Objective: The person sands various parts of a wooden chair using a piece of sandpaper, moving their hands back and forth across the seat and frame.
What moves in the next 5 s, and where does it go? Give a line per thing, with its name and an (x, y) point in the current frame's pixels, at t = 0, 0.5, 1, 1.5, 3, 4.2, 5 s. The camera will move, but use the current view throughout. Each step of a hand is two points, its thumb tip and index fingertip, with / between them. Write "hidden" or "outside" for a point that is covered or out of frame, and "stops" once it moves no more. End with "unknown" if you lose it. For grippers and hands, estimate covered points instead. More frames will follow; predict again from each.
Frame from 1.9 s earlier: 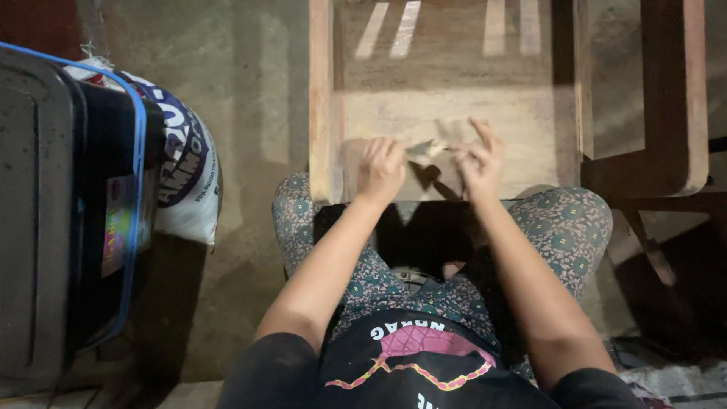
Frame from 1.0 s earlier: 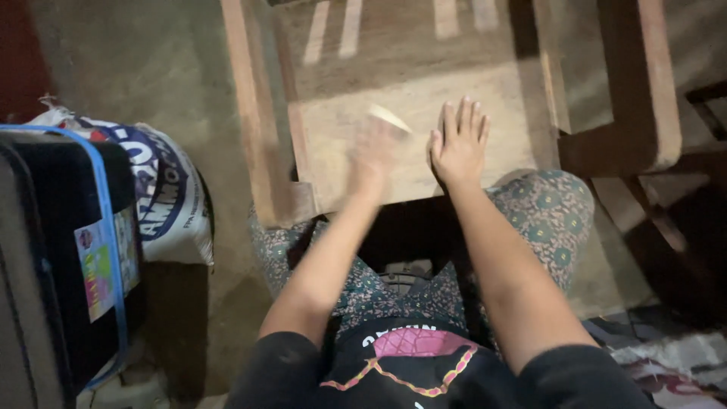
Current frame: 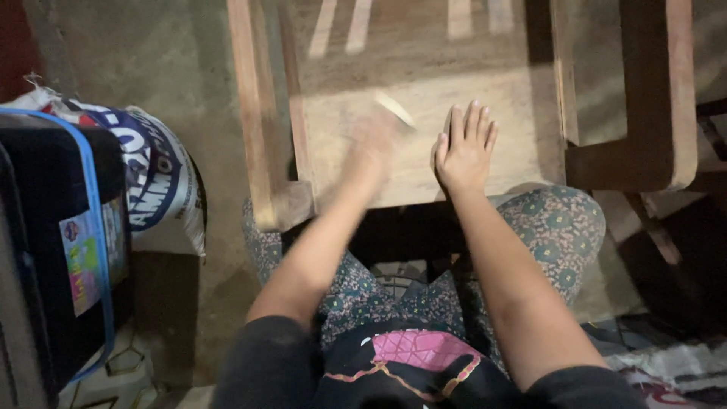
folded piece of sandpaper: (391, 116) (325, 71) (340, 54) (382, 102) (339, 133) (322, 116) (345, 160)
left hand: (382, 148)/(393, 116) (332, 85)/(306, 88) (360, 71)/(361, 72) (391, 128)/(390, 105) (350, 154)/(341, 132) (340, 130)/(324, 109) (351, 178)/(343, 154)
right hand: (442, 135)/(456, 107) (443, 134)/(456, 104) (442, 132)/(457, 104) (439, 137)/(453, 107) (436, 165)/(436, 135) (439, 163)/(438, 134) (468, 146)/(472, 125)

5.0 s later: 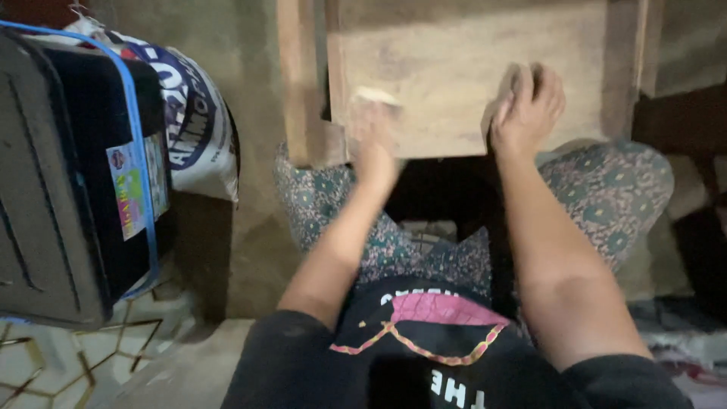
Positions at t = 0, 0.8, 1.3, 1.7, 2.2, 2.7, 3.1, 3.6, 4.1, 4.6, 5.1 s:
folded piece of sandpaper: (376, 108) (396, 105) (364, 83) (359, 61) (404, 59) (458, 94) (453, 81) (436, 45) outside outside (432, 42)
left hand: (381, 127)/(374, 101) (398, 127)/(396, 105) (373, 105)/(367, 76) (367, 86)/(357, 50) (401, 93)/(400, 48) (466, 130)/(473, 95) (465, 109)/(470, 80) (424, 79)/(435, 61) (396, 22)/(390, 15) (383, 20)/(390, 16) (441, 65)/(447, 38)
right hand: (514, 93)/(521, 69) (508, 102)/(516, 72) (510, 98)/(515, 71) (510, 95)/(517, 67) (504, 100)/(513, 68) (510, 96)/(514, 69) (506, 94)/(513, 67) (508, 83)/(512, 70) (487, 69)/(495, 36) (483, 73)/(492, 34) (479, 72)/(487, 39)

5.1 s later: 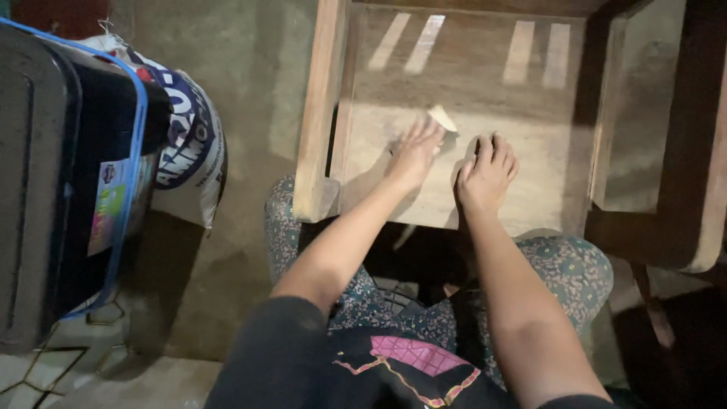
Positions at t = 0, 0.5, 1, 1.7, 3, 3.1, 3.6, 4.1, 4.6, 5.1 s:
folded piece of sandpaper: (434, 127) (429, 148) (435, 123) (385, 99) (347, 52) (340, 105) (366, 73) (420, 122) (470, 108) (480, 125)
left hand: (439, 147)/(447, 127) (419, 134)/(420, 128) (396, 175)/(394, 161) (402, 177)/(398, 162) (390, 177)/(391, 173) (408, 183)/(402, 178) (392, 182)/(394, 169) (401, 179)/(400, 162) (395, 181)/(399, 162) (388, 184)/(385, 164)
right hand: (471, 162)/(481, 137) (434, 139)/(439, 130) (426, 144)/(420, 118) (373, 134)/(373, 118) (343, 80)/(349, 72) (343, 126)/(349, 119) (395, 83)/(398, 74) (419, 143)/(408, 124) (455, 131)/(449, 138) (464, 141)/(463, 111)

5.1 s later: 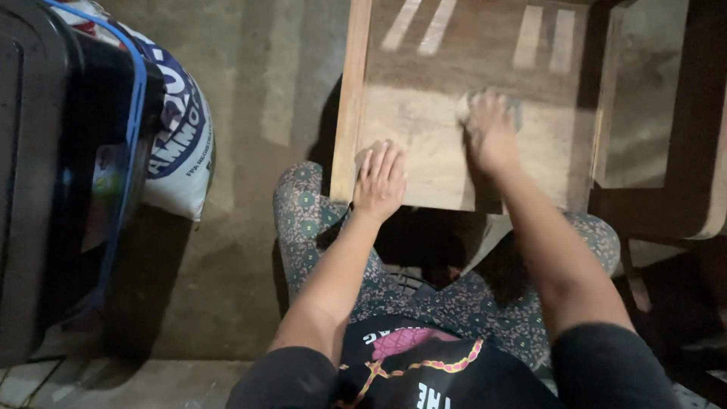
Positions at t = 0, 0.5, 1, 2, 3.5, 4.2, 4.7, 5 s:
folded piece of sandpaper: (491, 114) (473, 122) (451, 133) (452, 157) (474, 199) (458, 181) (501, 152) (515, 137)
wooden armchair: (477, 98) (477, 98) (477, 98) (477, 98) (477, 98) (477, 82) (467, 72) (467, 72)
left hand: (407, 173)/(403, 153) (394, 160)/(392, 141) (385, 159)/(389, 137) (386, 156)/(391, 140) (397, 152)/(399, 138) (378, 131)/(383, 118) (407, 126)/(399, 100) (405, 125)/(400, 99)
right hand: (475, 129)/(474, 100) (455, 142)/(448, 109) (434, 154)/(423, 125) (431, 178)/(430, 141) (457, 214)/(456, 179) (439, 204)/(442, 165) (475, 166)/(489, 130) (491, 148)/(506, 112)

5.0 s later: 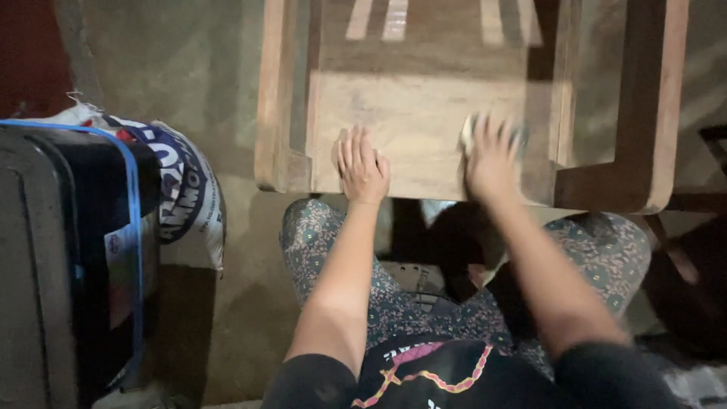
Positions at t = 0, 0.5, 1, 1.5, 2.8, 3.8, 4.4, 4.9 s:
folded piece of sandpaper: (494, 139) (489, 167) (491, 190) (503, 183) (485, 144) (439, 161) (463, 162) (412, 169)
left hand: (377, 152)/(366, 129) (379, 157)/(368, 131) (379, 160)/(370, 133) (376, 159)/(371, 135) (435, 167)/(418, 134) (433, 184)/(435, 163) (440, 184)/(450, 164) (411, 192)/(409, 175)
right hand: (473, 154)/(480, 116) (460, 176)/(475, 142) (476, 204)/(476, 172) (480, 199)/(485, 166) (493, 130)/(518, 147) (581, 119)/(588, 104) unknown

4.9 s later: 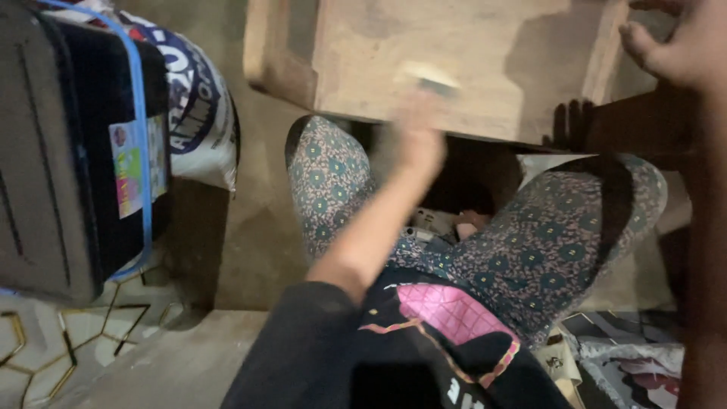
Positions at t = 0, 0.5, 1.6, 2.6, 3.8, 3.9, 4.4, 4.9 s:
folded piece of sandpaper: (426, 87) (434, 88) (466, 113) (438, 102) (399, 85) (469, 115) stops
left hand: (422, 114)/(423, 94) (425, 119)/(430, 95) (443, 129)/(453, 117) (422, 131)/(437, 112) (400, 120)/(396, 94) (456, 141)/(468, 115) (464, 143)/(471, 118) (456, 129)/(464, 116)
right hand: (624, 19)/(637, 1) (544, 54)/(550, 15) (517, 81)/(525, 60) (519, 96)/(527, 60) (520, 91)/(528, 56) stops

